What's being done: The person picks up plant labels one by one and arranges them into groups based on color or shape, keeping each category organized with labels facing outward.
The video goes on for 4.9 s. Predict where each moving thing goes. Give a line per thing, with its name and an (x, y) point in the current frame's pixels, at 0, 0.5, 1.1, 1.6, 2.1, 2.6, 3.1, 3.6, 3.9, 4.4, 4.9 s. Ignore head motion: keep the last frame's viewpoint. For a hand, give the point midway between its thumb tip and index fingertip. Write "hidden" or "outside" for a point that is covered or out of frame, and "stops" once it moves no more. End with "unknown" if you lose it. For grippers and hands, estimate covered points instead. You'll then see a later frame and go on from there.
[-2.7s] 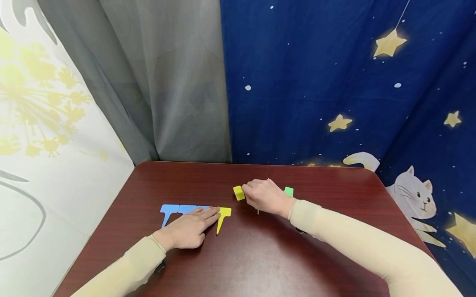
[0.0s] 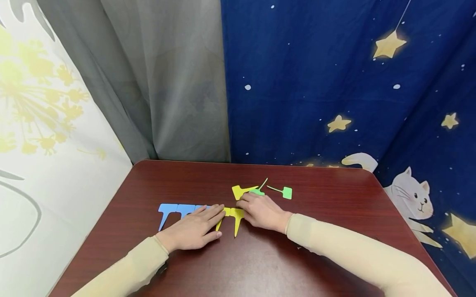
yellow plant label: (240, 191) (240, 191) (241, 190) (241, 188) (247, 181) (254, 192) (258, 209) (262, 223) (261, 220) (257, 220) (256, 219)
right hand: (236, 209) (242, 191) (245, 189) (247, 191) (250, 190) (258, 204) (262, 220) (268, 234) (265, 232) (261, 226) (258, 217)

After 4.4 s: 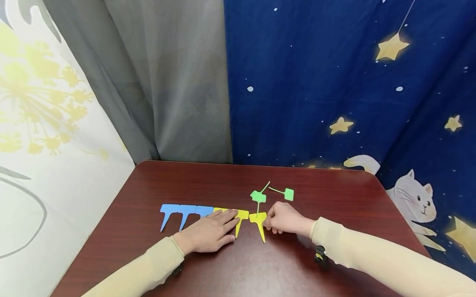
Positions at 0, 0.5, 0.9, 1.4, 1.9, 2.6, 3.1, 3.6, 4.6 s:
green plant label: (259, 200) (259, 200) (259, 200) (259, 200) (257, 199) (259, 195) (259, 191) (266, 191) (272, 210)
right hand: (262, 228) (259, 219) (259, 219) (257, 215) (257, 208) (256, 208) (257, 195) (265, 189) (270, 212)

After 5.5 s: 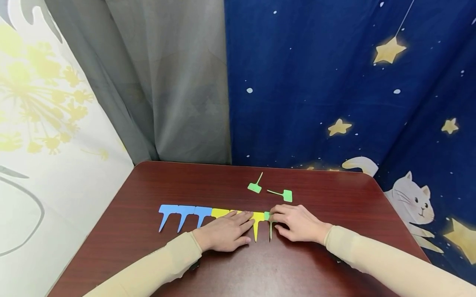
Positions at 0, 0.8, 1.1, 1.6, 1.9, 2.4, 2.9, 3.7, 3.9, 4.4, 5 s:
green plant label: (255, 186) (255, 186) (255, 186) (255, 186) (255, 186) (255, 187) (253, 185) (253, 179) (255, 182) (261, 181) (274, 189)
right hand: (268, 225) (269, 225) (271, 224) (262, 196) (257, 184) (257, 178) (261, 182) (262, 180) (261, 182) (266, 181) (279, 192)

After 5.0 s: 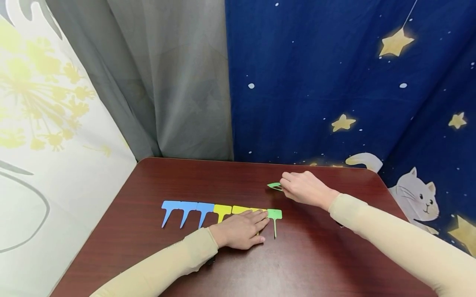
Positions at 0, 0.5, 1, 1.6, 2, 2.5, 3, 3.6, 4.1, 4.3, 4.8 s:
green plant label: (276, 186) (285, 195) (290, 207) (289, 214) stops
green plant label: (287, 193) (287, 193) (287, 193) (287, 193) (287, 193) (287, 193) (287, 193) (287, 193) (277, 188) (280, 188) (291, 187)
right hand: (281, 189) (292, 203) (295, 218) (294, 230) (287, 232) (284, 229) (285, 217) (271, 190) (273, 190) (275, 188) (286, 187)

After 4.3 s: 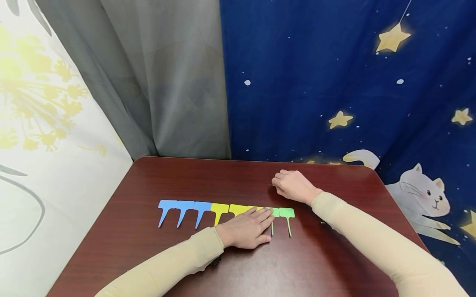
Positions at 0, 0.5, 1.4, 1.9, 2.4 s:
green plant label: (276, 186) (287, 186) (299, 206) (301, 209) (301, 213)
right hand: (272, 186) (283, 185) (300, 206) (302, 217) (300, 226)

